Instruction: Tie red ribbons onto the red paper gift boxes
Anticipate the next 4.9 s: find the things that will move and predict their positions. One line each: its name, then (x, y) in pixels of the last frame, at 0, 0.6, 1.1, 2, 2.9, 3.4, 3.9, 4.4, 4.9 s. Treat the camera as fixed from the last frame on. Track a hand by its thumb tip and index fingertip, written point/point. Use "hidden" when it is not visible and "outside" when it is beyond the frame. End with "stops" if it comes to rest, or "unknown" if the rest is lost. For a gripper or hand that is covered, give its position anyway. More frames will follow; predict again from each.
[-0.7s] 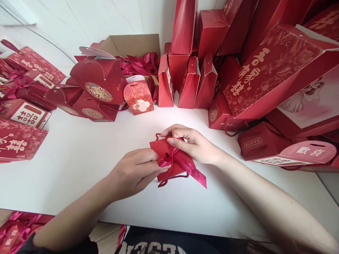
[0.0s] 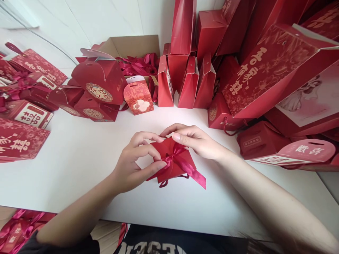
small red gift bag with ribbon bow: (173, 159) (172, 160) (169, 162) (166, 147) (157, 151) (158, 154) stops
left hand: (163, 161)/(161, 164) (160, 163)/(160, 167) (156, 156)/(147, 168) (155, 151)/(145, 157) (155, 147)/(141, 152) (158, 154)/(143, 157) (158, 153)/(139, 155) (161, 156)/(147, 156) (162, 157)/(147, 152)
right hand: (170, 136)/(173, 151) (171, 141)/(182, 152) (171, 139)/(179, 144) (163, 183)/(157, 178) (171, 184)/(162, 191) (169, 161)/(179, 154) (168, 183)/(173, 193) (168, 160)/(168, 157) (174, 142)/(171, 148)

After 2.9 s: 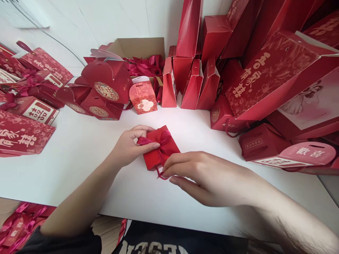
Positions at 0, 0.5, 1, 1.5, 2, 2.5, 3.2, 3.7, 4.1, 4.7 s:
small red gift bag with ribbon bow: (161, 149) (162, 152) (162, 153) (160, 153) (162, 153) (163, 153) (163, 153) (164, 155) stops
left hand: (159, 145)/(145, 149) (162, 152)/(147, 154) (162, 151)/(143, 152) (165, 154)/(151, 153) (166, 154)/(151, 149) (163, 150)/(160, 150) (164, 151)/(160, 150) (165, 154)/(160, 153) stops
right hand: (175, 180)/(166, 186) (173, 159)/(183, 152) (172, 179)/(177, 189) (173, 157)/(172, 154) (179, 140)/(175, 146) (179, 141)/(177, 150) (174, 146)/(167, 132) (182, 148)/(169, 152) (174, 150)/(167, 151) (172, 147)/(172, 148)

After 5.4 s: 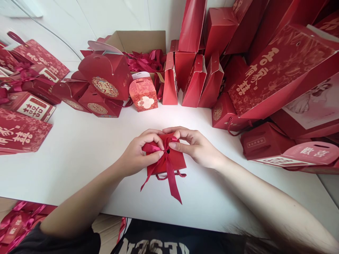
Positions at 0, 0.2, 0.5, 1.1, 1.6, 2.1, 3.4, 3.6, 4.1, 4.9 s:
small red gift bag with ribbon bow: (166, 155) (165, 155) (166, 154) (167, 155) (167, 155) (167, 156) (163, 146) (163, 146) (162, 146) (164, 140)
left hand: (161, 152)/(162, 151) (161, 152)/(163, 151) (160, 153)/(162, 152) (161, 153)/(162, 152) (161, 154)/(163, 153) (162, 154)/(163, 153) (154, 149)/(158, 149) (155, 149)/(159, 150) (153, 146)/(159, 146) (156, 144)/(160, 135)
right hand: (169, 144)/(174, 147) (175, 150)/(173, 154) (174, 145)/(184, 153) (170, 144)/(177, 152) (172, 144)/(178, 153) (172, 139)/(178, 152) (172, 136)/(178, 146) (173, 134)/(180, 145) (173, 136)/(179, 145) (160, 175)/(150, 168)

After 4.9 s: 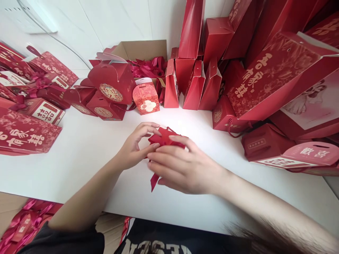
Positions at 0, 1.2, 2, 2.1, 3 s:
small red gift bag with ribbon bow: (165, 141) (162, 144) (161, 146) (160, 146) (163, 150)
left hand: (158, 144)/(161, 136) (151, 137)/(148, 153) (163, 144)/(158, 146) (163, 145)/(159, 145) (160, 141)/(149, 151)
right hand: (161, 173)/(151, 166) (164, 163)/(162, 159) (163, 161)/(164, 167) (164, 160)/(164, 165) (172, 140)/(174, 146)

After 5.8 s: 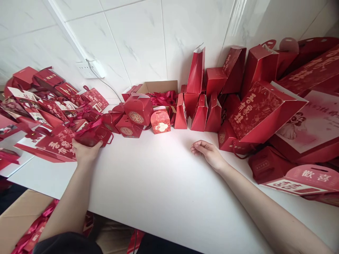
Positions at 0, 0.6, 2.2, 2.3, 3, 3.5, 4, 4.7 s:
small red gift bag with ribbon bow: (94, 135) (81, 128) stops
red petal-top box with gold emblem: (138, 110) (138, 110) (131, 129) (142, 142) (218, 149) (236, 142) (278, 99) (218, 79)
red petal-top box with gold emblem: (112, 121) (112, 121) hidden (119, 130) (165, 155) (194, 147) (213, 148) (215, 148)
red petal-top box with gold emblem: (129, 128) (129, 128) (129, 128) (129, 128) (129, 128) (129, 128) (129, 128) (191, 127)
red box with gold rope handles: hidden hidden (118, 103) (118, 103) (118, 103) (165, 132) (173, 137) (173, 137)
left hand: (107, 143)/(75, 137) (112, 127)/(89, 119) unknown
right hand: (195, 145)/(195, 148) (194, 144)/(194, 147) (139, 150)/(149, 101) (151, 166)/(157, 113) (219, 167)/(243, 132) (232, 158)/(271, 129) (276, 120)/outside (204, 88)/(240, 67)

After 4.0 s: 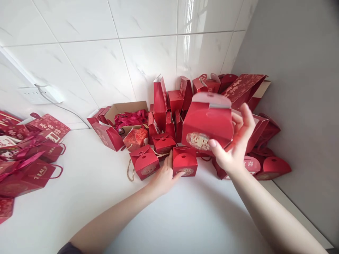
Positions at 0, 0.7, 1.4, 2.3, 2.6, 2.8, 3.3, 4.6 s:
red petal-top box with gold emblem: (208, 125) (177, 105) stops
red petal-top box with gold emblem: (164, 143) (164, 145) (157, 135) (237, 111) (271, 101) (263, 106) (252, 106) (252, 106)
red box with gold rope handles: (145, 162) (145, 162) (145, 162) (144, 162) (145, 162) (144, 162) (148, 149) hidden
left hand: (183, 171)/(175, 150) (164, 153)/(159, 135) (154, 135)/(153, 121) (147, 157)/(144, 142) (149, 160)/(146, 143) (151, 166)/(148, 146) (146, 154)/(148, 130) (146, 141)/(132, 132)
right hand: (209, 140)/(246, 104) (168, 112)/(190, 96) (176, 133)/(176, 125) unknown

